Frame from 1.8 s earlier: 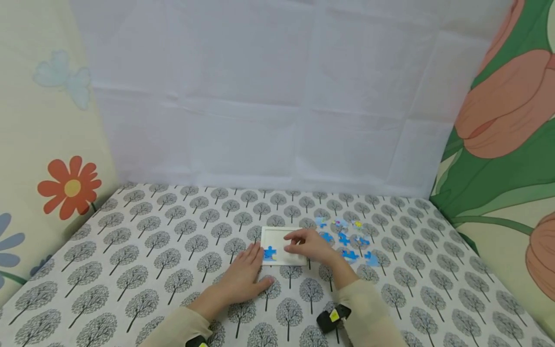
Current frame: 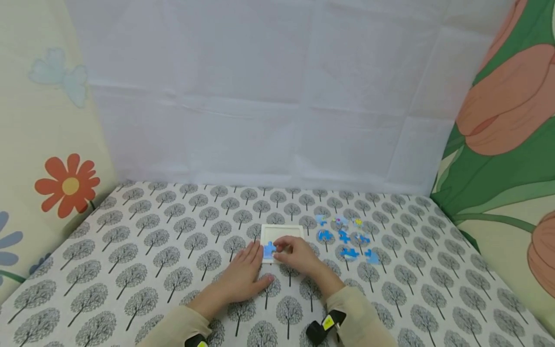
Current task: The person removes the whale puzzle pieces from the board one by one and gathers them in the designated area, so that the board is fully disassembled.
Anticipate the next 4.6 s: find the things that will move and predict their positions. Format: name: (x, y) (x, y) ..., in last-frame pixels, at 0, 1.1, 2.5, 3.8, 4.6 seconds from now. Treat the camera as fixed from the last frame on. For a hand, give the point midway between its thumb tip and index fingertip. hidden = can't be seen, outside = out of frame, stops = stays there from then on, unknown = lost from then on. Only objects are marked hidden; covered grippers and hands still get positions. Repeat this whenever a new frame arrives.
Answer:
blue puzzle piece: (269, 250) (269, 250) (269, 248) (305, 232) (326, 242)
right hand: (255, 248) (255, 249) (255, 248) (290, 231) (310, 244)

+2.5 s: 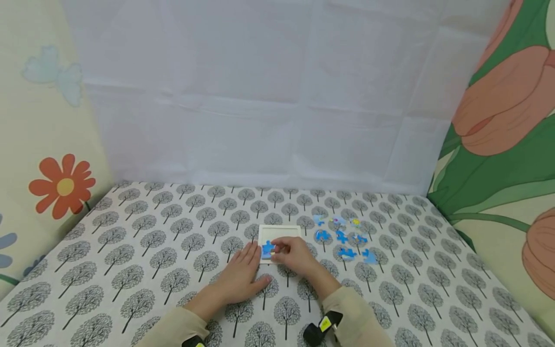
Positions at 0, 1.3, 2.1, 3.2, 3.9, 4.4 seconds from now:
blue puzzle piece: (267, 249) (303, 232) (323, 242) (323, 250) (323, 249) hidden
right hand: (253, 248) (288, 232) (308, 244) (307, 249) (307, 250) unknown

